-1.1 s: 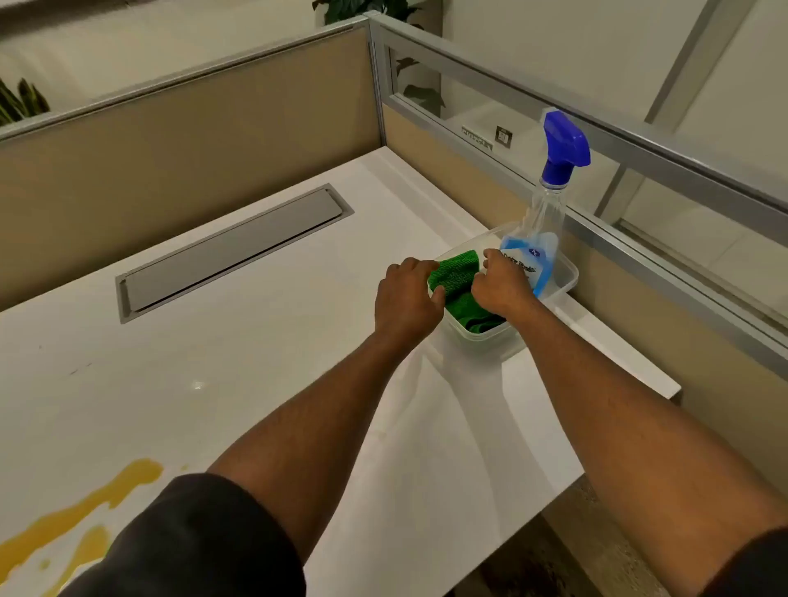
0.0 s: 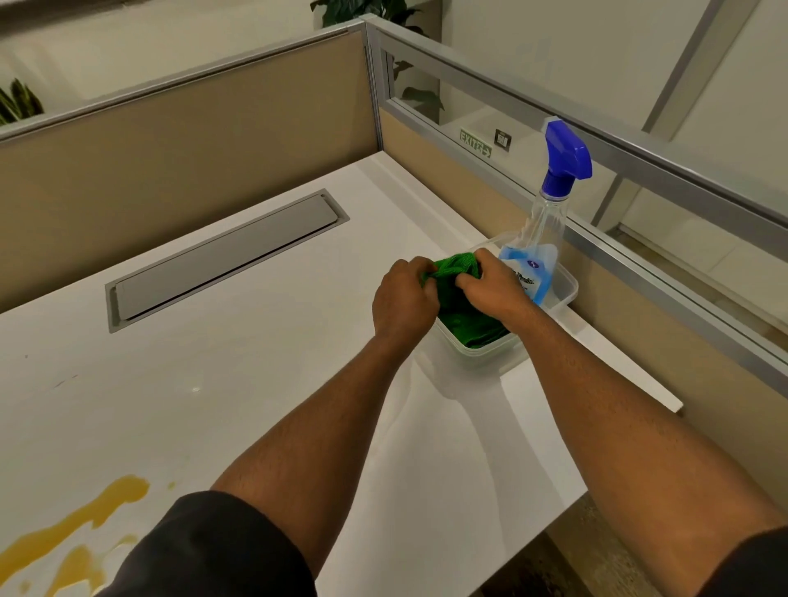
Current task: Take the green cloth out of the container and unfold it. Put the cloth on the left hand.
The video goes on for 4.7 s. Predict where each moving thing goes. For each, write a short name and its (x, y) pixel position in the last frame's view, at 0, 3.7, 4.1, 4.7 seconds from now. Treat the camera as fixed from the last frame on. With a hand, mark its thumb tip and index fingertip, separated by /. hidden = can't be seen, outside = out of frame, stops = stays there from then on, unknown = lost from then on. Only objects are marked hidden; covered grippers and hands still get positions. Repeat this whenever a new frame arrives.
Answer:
green cloth: (465, 300) (130, 451) (117, 505) (118, 476)
left hand: (426, 273)/(429, 263) (22, 379)/(103, 308) (12, 366)/(91, 292) (40, 348)/(106, 284)
right hand: (458, 272)/(463, 267) outside (280, 347)/(304, 309) (523, 226)/(571, 213)

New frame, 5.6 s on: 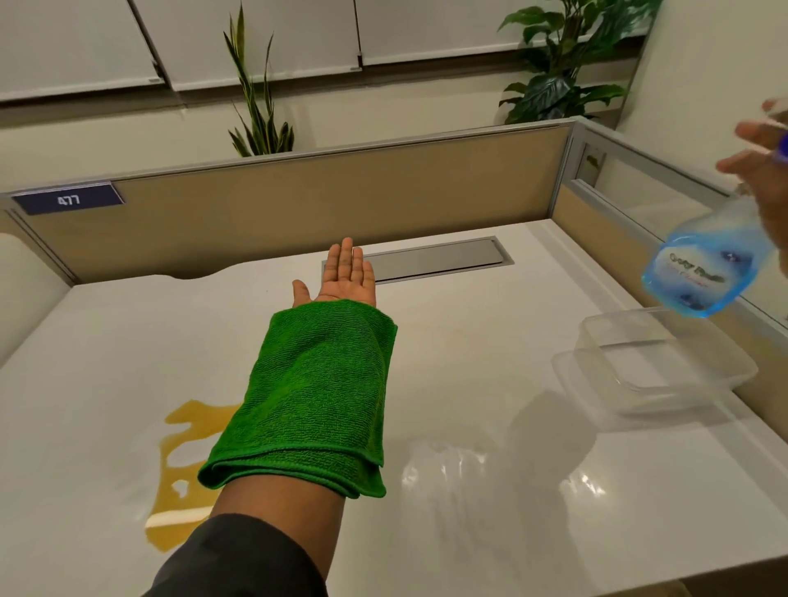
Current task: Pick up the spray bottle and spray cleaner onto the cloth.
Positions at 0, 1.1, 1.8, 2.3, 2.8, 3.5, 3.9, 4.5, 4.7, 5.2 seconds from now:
green cloth: (314, 394) (250, 365) (249, 362) (252, 348) (240, 331) (205, 316) (223, 319) (245, 320) (248, 319) (251, 328)
blue spray bottle: (729, 234) (191, 504) (227, 482) (306, 441) (280, 455) (251, 499) (54, 559) (78, 560) (73, 555) (160, 473)
left hand: (301, 275)/(345, 244) (226, 233)/(283, 194) (224, 231)/(281, 191) (214, 221)/(266, 179) (187, 214)/(237, 165) (142, 215)/(187, 159) (167, 209)/(216, 158) (200, 200)/(259, 161) (205, 199)/(263, 160) (211, 199)/(269, 160)
right hand: (751, 138)/(766, 112) (266, 393)/(265, 369) (290, 387)/(286, 361) (340, 367)/(336, 333) (321, 391)/(315, 351) (308, 433)/(289, 397) (257, 449)/(203, 410) (244, 455)/(215, 428) (239, 443)/(222, 421) (266, 372)/(259, 353)

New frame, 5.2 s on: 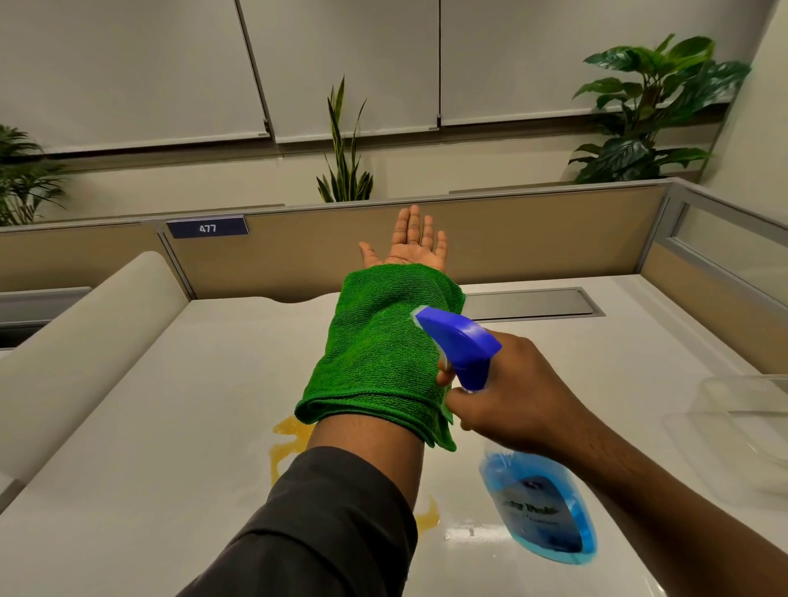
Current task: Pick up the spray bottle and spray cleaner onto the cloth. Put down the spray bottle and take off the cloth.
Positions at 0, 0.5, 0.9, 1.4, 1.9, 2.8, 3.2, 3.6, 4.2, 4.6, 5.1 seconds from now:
green cloth: (382, 351) (379, 350) (373, 346) (378, 348) (379, 344) (417, 359) (432, 364) (431, 363) (426, 366) (425, 379) (412, 411)
blue spray bottle: (507, 443) (519, 422) (537, 440) (523, 498) (567, 519) outside outside outside outside outside outside
left hand: (367, 236)/(417, 206) (364, 235)/(414, 205) (346, 236)/(394, 200) (357, 238)/(404, 204) (356, 238)/(402, 202) (417, 260)/(462, 231) (437, 266)/(483, 240) (436, 267)/(481, 242) (431, 270)/(474, 245) (432, 277)/(474, 251) (412, 280)/(463, 254)
right hand: (451, 387)/(444, 369) (461, 365)/(459, 347) (482, 389)/(480, 364) (470, 444)/(463, 416) (500, 467)/(500, 434) outside outside outside outside outside (507, 365)/(475, 372)

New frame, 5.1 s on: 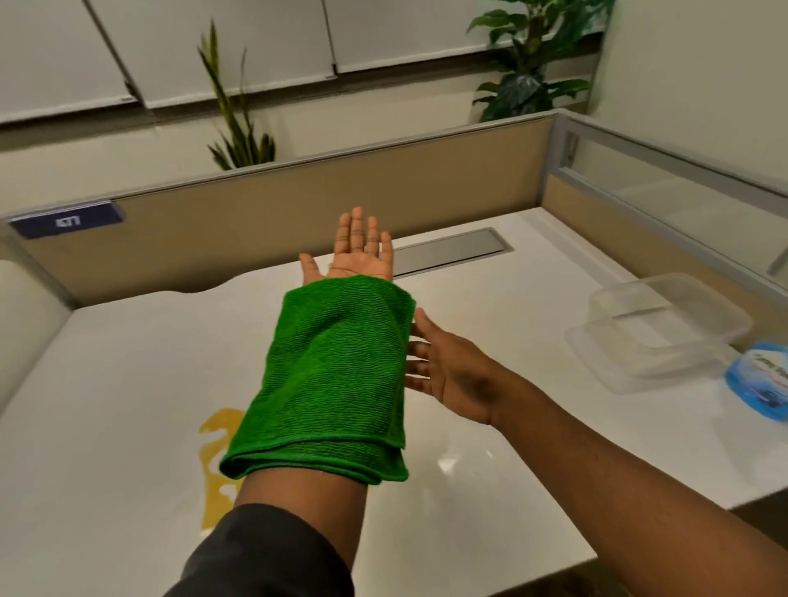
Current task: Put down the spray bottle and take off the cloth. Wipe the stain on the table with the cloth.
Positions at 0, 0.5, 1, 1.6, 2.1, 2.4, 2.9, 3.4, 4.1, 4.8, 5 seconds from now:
green cloth: (332, 379) (298, 401) (332, 358) (322, 324) (239, 328) (204, 345) (214, 432) (223, 432) (245, 418) (348, 388) (382, 388)
left hand: (308, 245)/(358, 209) (276, 267)/(322, 259) (239, 315)/(317, 322) (291, 342)/(273, 308) (184, 321)/(184, 313) (139, 363)/(144, 351) (158, 487)/(159, 460) (112, 473)/(88, 459) (117, 472)/(92, 458) stops
right hand: (413, 315)/(386, 328) (350, 324)/(341, 316) (341, 285)/(342, 285) (299, 271)/(298, 264) (269, 286)/(267, 278) (252, 333)/(246, 320) (261, 439)/(255, 407) (179, 436)/(207, 387) (211, 424)/(214, 395) (318, 389)/(322, 365) (349, 388)/(354, 364)

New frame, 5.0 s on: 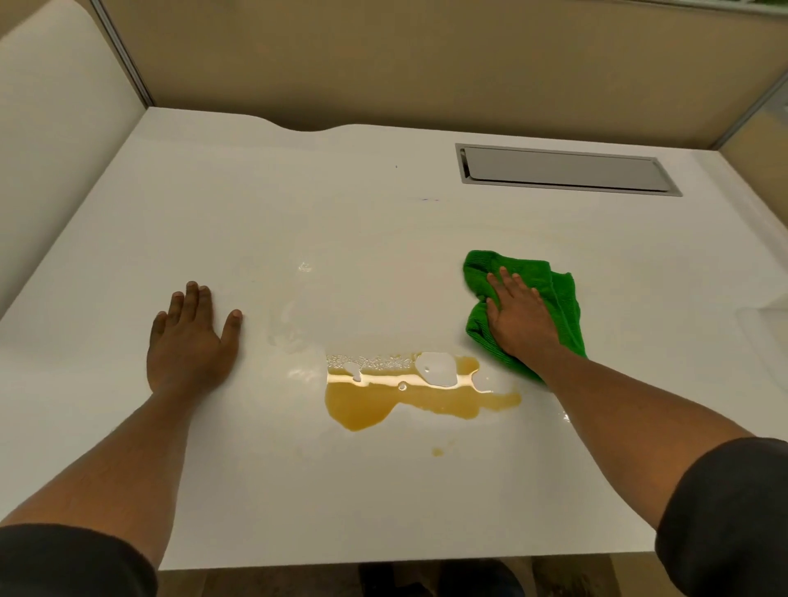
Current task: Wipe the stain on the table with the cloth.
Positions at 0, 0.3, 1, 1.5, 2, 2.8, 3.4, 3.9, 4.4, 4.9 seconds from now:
green cloth: (526, 310) (552, 332) (445, 322) (338, 349) (367, 376) (601, 405) (620, 426) (396, 421) (323, 466) (471, 439)
left hand: (232, 315)/(198, 290) (233, 315)/(198, 291) (234, 315)/(198, 290) (226, 314)/(198, 290) (229, 334)/(206, 309) (252, 438)/(210, 395) (253, 436)/(210, 397) (243, 441)/(210, 396) (224, 442)/(197, 398) (238, 445)/(205, 403)
right hand: (489, 299)/(493, 274) (503, 316)/(522, 291) (409, 313)/(421, 284) (296, 358)/(298, 315) (323, 380)/(327, 337) (548, 393)/(560, 349) (575, 404)/(596, 375) (346, 422)/(358, 375) (288, 487)/(273, 434) (455, 449)/(442, 404)

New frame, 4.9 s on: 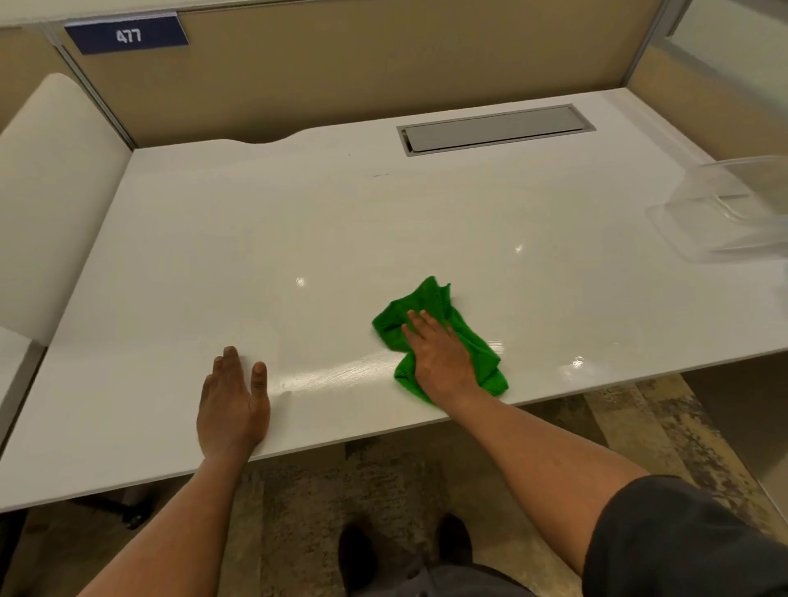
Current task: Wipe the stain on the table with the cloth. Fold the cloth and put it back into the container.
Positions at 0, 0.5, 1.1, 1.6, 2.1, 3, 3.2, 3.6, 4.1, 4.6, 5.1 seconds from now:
green cloth: (438, 341) (584, 338) (508, 372) (387, 391) (335, 405) (337, 409) (345, 410) (339, 413) (343, 413) stops
left hand: (257, 365)/(228, 351) (261, 368)/(235, 352) (258, 367)/(237, 352) (254, 367)/(238, 352) (268, 371)/(260, 364) (292, 377)/(271, 355) (328, 366)/(314, 353) (349, 358)/(347, 355) (341, 347)/(345, 357) (356, 344)/(352, 352) (348, 346)/(343, 347)
right hand: (427, 351)/(411, 321) (561, 339)/(555, 311) (487, 376)/(487, 344) (351, 398)/(354, 361) (272, 427)/(300, 371) (366, 375)/(372, 368) (354, 359)/(371, 348) (360, 359)/(360, 350) (360, 370)/(364, 352) (379, 357)/(379, 345) (387, 358)/(385, 348)

